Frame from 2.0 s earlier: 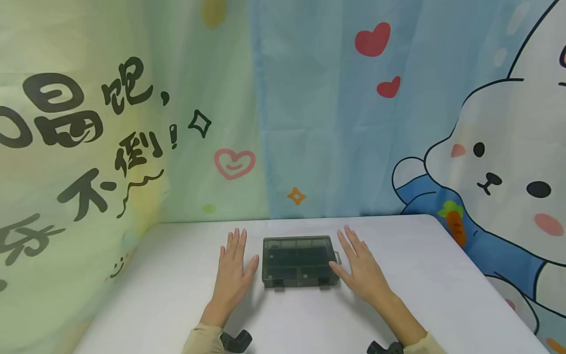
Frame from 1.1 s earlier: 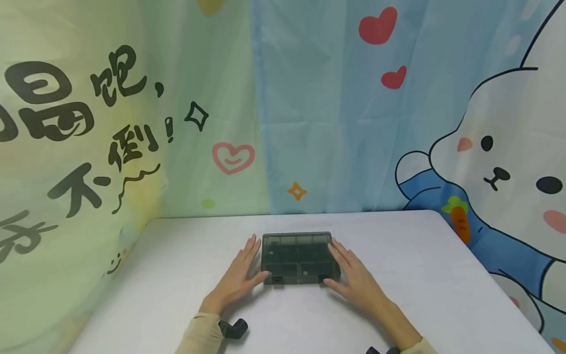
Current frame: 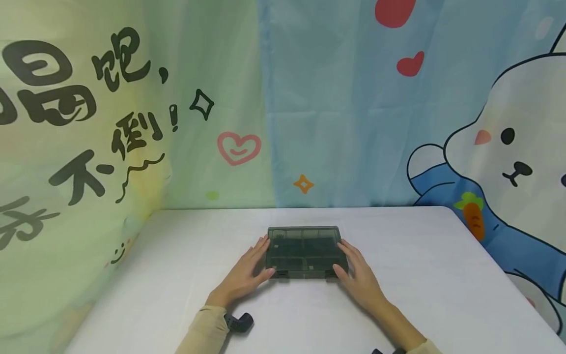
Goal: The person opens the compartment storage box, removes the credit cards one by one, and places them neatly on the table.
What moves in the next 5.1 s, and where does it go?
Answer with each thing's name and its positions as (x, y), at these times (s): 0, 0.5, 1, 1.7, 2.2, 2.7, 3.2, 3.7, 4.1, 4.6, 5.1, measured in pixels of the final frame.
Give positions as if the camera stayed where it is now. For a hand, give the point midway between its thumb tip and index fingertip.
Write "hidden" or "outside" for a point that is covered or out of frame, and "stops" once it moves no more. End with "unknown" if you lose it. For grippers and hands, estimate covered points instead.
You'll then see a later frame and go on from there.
right hand: (340, 253) (338, 252) (336, 253) (346, 258) (348, 258) (348, 258) (343, 253) (341, 252) (350, 254) (340, 252) (295, 275)

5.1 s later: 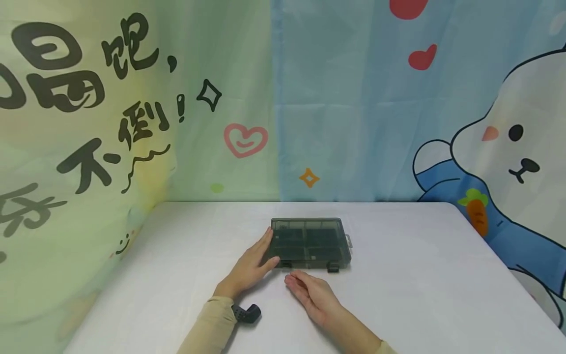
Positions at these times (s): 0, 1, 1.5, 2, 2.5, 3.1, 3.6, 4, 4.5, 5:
right hand: (302, 268) (294, 258) (294, 259) (293, 261) (293, 264) (295, 265) (299, 268) (302, 274) (342, 245) (355, 241)

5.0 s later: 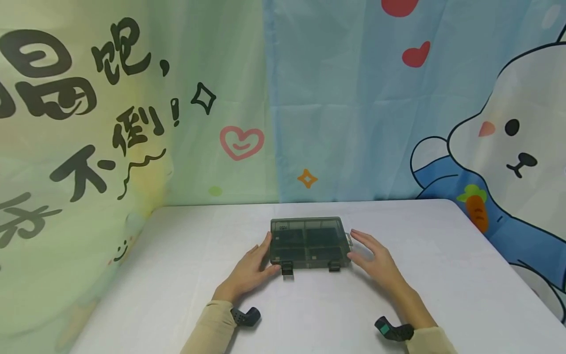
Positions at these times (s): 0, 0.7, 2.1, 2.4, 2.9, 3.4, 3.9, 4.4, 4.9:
right hand: (354, 241) (348, 246) (350, 239) (350, 235) (351, 233) (352, 226) (352, 217) (350, 205) (347, 198)

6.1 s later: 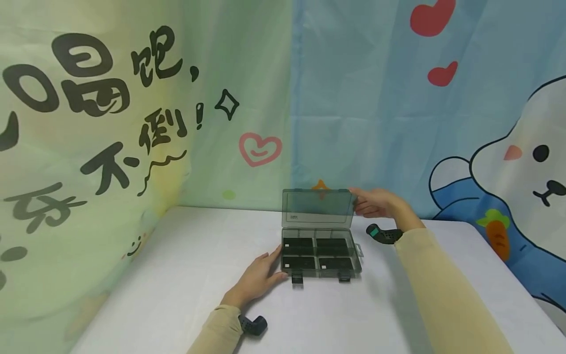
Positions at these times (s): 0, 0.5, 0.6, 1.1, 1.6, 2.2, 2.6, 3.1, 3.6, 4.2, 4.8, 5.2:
right hand: (356, 196) (356, 192) (356, 192) (359, 194) (358, 193) (366, 211) (369, 224) (360, 233) (348, 251) (345, 260) (343, 263) (343, 265)

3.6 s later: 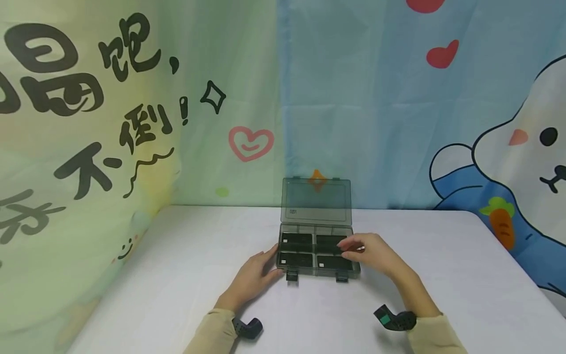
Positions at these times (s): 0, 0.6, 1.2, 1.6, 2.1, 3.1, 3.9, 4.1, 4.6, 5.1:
right hand: (346, 248) (343, 257) (340, 260) (341, 261) (339, 259) (339, 260) (330, 256) (322, 255) stops

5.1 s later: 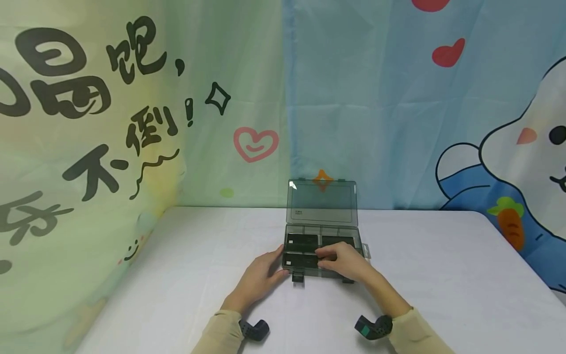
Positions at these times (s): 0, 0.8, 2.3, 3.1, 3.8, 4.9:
black credit card: (302, 261) (302, 259) (312, 253) (323, 255) (350, 243) (393, 245)
right hand: (323, 255) (320, 253) (332, 243) (343, 246) (369, 234) (410, 238)

